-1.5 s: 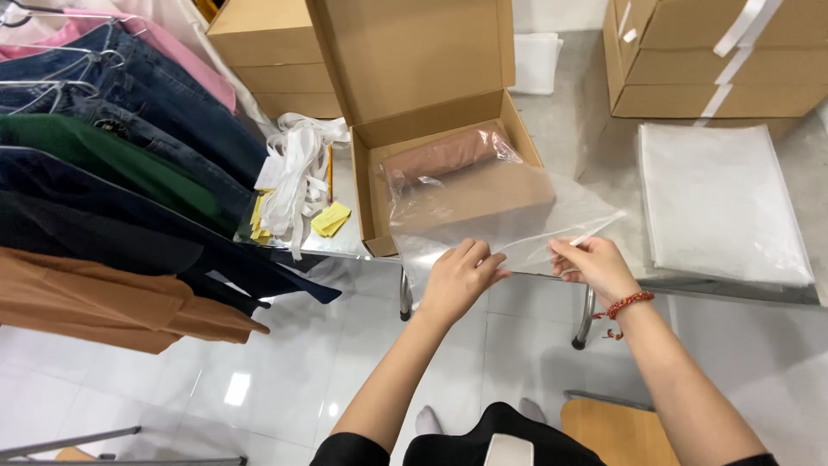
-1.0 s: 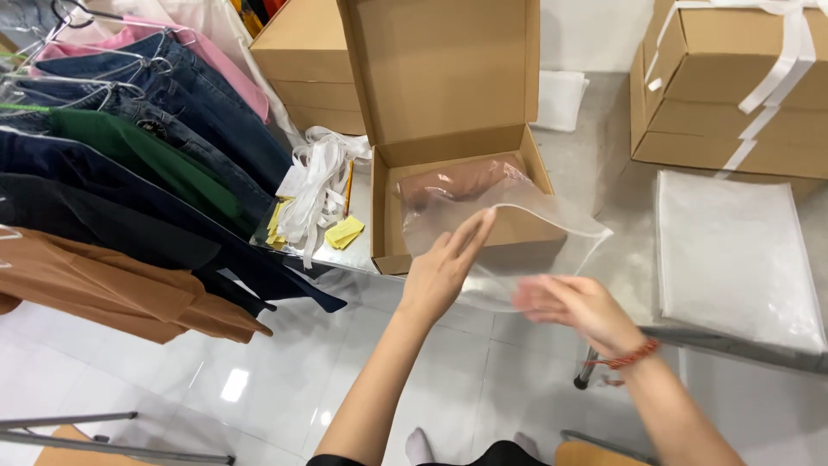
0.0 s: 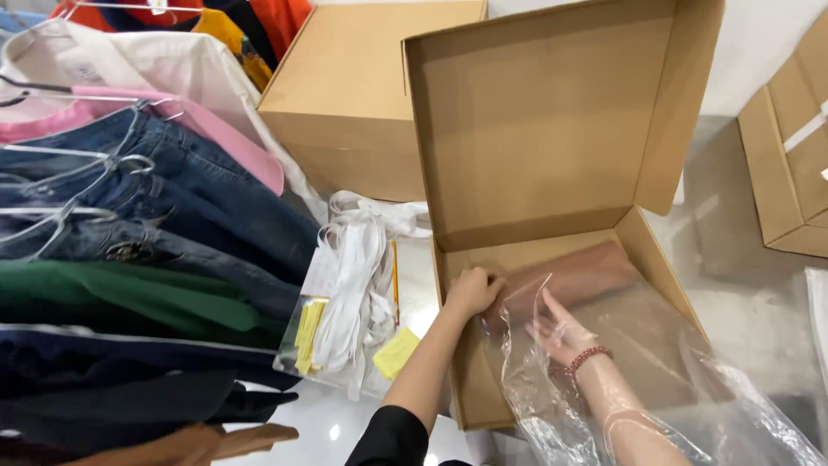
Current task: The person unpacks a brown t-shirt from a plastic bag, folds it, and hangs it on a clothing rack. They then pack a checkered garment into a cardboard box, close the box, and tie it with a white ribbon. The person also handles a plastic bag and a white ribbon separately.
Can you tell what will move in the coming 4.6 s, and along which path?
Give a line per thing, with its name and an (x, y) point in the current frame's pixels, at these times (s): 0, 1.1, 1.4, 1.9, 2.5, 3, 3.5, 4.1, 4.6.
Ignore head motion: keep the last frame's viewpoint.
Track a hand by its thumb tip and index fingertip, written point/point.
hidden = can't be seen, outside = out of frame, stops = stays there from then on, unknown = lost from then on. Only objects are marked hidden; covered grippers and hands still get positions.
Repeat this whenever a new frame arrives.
clear plastic bag: (621, 369) (608, 312) (522, 321) (521, 318) (556, 327) stops
brown t-shirt: (563, 285) (559, 250) (574, 298) (704, 420) outside outside outside outside outside
left hand: (503, 282)/(498, 281) (404, 245)/(407, 241) (323, 240)/(327, 236) (333, 261)/(339, 251) (405, 320)/(368, 308) outside outside outside outside
right hand: (544, 291)/(538, 307) (556, 273)/(559, 253) (565, 321)/(588, 278) (707, 424)/(682, 387) outside outside outside outside outside

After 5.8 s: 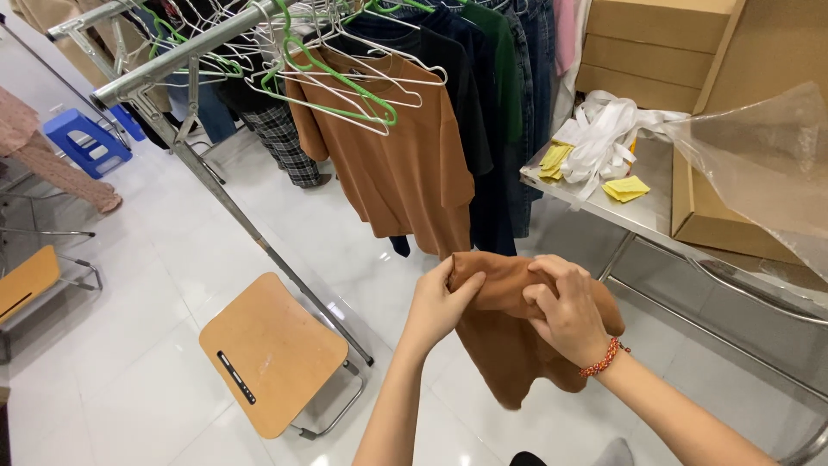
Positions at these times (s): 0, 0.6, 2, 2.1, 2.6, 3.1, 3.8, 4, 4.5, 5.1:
brown t-shirt: (524, 321) (490, 339) (490, 322) (485, 324) (509, 328) (524, 311) (520, 296) (502, 314) (455, 301) (443, 293)
left hand: (477, 281)/(472, 271) (452, 291)/(469, 270) (514, 280)/(515, 219) (508, 272)/(517, 212) (537, 280)/(472, 208) (482, 273)/(485, 294) (458, 244)/(447, 245) (473, 251)/(466, 244) (461, 287)/(437, 263) (445, 256)/(432, 241)
right hand: (529, 304)/(532, 297) (537, 289)/(511, 271) (518, 280)/(517, 250) (529, 241)/(514, 243) (534, 235)/(528, 224) (578, 217)/(562, 213) (609, 237)/(570, 236) (514, 298)/(513, 251) (442, 250)/(445, 246) (456, 239)/(450, 243)

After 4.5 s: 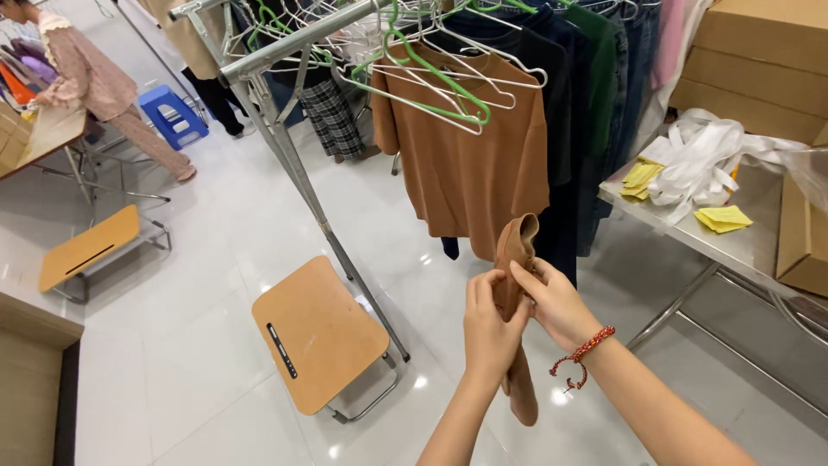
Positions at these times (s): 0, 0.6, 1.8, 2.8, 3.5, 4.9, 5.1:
brown t-shirt: (517, 317) (505, 307) (455, 173) (460, 175) (433, 208) (488, 273) (470, 269)
silver wire hanger: (479, 62) (479, 62) (479, 62) (424, 85) (408, 78) (543, 155) (495, 186)
left hand: (527, 304)/(503, 275) (513, 270)/(500, 252) (402, 153)/(406, 144) (421, 148)/(425, 140) (408, 172)/(413, 162) (460, 200)/(463, 190) (415, 193)/(416, 184)
right hand: (509, 262)/(509, 258) (524, 252)/(517, 255) (451, 59)/(445, 58) (397, 68)/(394, 68) (381, 48)/(375, 37) (565, 161)/(563, 185) (526, 174)/(512, 191)

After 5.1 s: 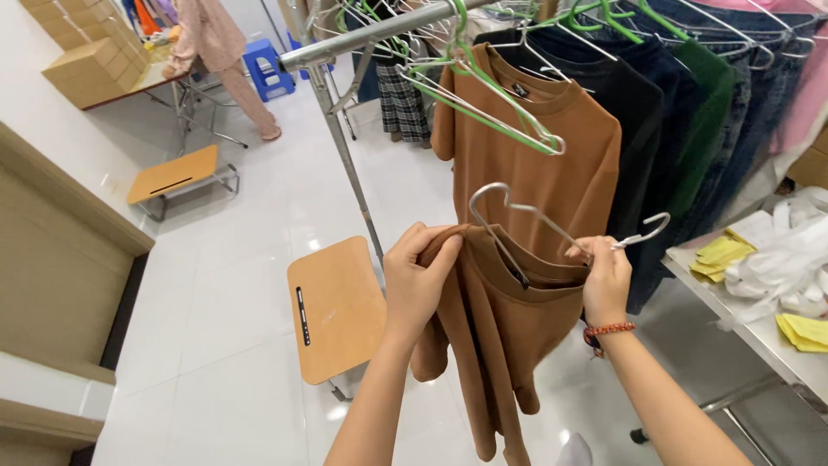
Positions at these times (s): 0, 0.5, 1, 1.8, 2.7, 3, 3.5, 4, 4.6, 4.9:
brown t-shirt: (498, 330) (491, 306) (528, 325) (517, 329) (613, 337) (629, 360) (645, 301) (527, 170) (539, 197) (522, 194)
silver wire hanger: (556, 243) (566, 248) (517, 258) (477, 229) (617, 235) (644, 244) (596, 165) (511, 47) (509, 66) (509, 66)
left hand: (460, 238)/(463, 229) (405, 248)/(412, 243) (443, 276)/(444, 269) (383, 251)/(390, 249) (446, 262)/(445, 258) (453, 273)/(444, 273) (480, 210)/(481, 203) (494, 142)/(495, 133) (519, 169)/(510, 147) (553, 243)/(544, 220)
right hand: (597, 240)/(575, 254) (591, 238)/(581, 244) (525, 243)/(529, 262) (684, 298)/(690, 297) (749, 283)/(740, 267) (786, 307)/(772, 290) (699, 212)/(699, 206) (569, 97)/(570, 94) (569, 143)/(574, 130) (604, 251)/(615, 245)

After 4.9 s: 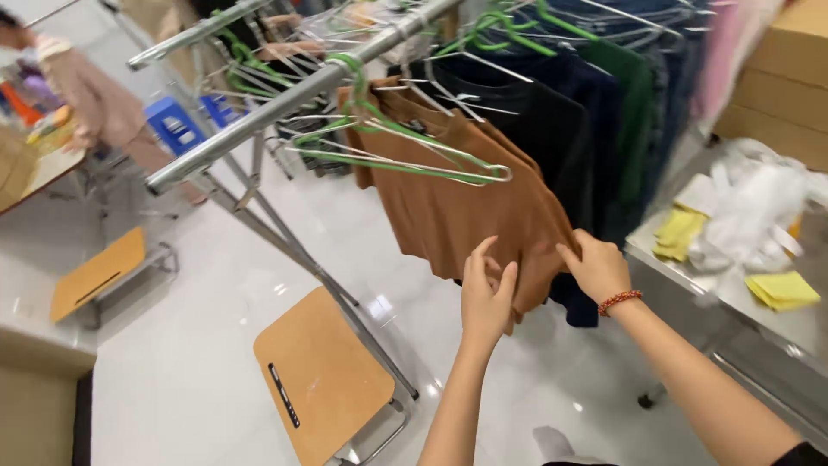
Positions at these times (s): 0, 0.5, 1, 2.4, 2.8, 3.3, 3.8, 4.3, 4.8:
left hand: (511, 267)/(495, 241) (700, 405)/(699, 387) outside (783, 382)/(759, 379) (798, 291)/(771, 300) (780, 336)/(776, 342) (815, 262)/(794, 261) (783, 271)/(788, 284) (697, 248)/(690, 243)
right hand: (562, 250)/(570, 238) outside outside outside outside outside outside outside unknown

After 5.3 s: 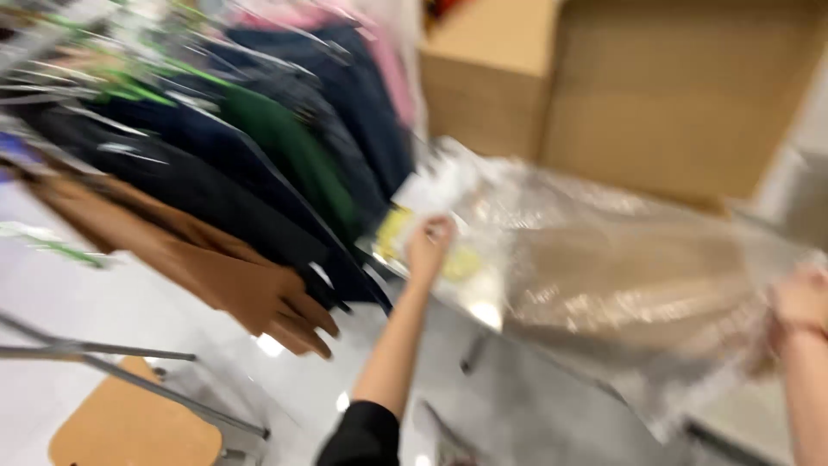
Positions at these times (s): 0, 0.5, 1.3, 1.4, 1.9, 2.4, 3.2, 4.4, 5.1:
clear plastic bag: (615, 278) (612, 316) (636, 363) (630, 360) (629, 336) (617, 342) (608, 353) (624, 360) (595, 348)
left hand: (458, 230)/(449, 223) (645, 464)/(626, 442) outside outside outside outside outside (504, 391)/(502, 374) (521, 380)/(521, 374)
right hand: (810, 277)/(802, 283) (823, 327)/(821, 311) outside outside outside (637, 465)/(636, 465) outside outside (690, 325)/(691, 304)

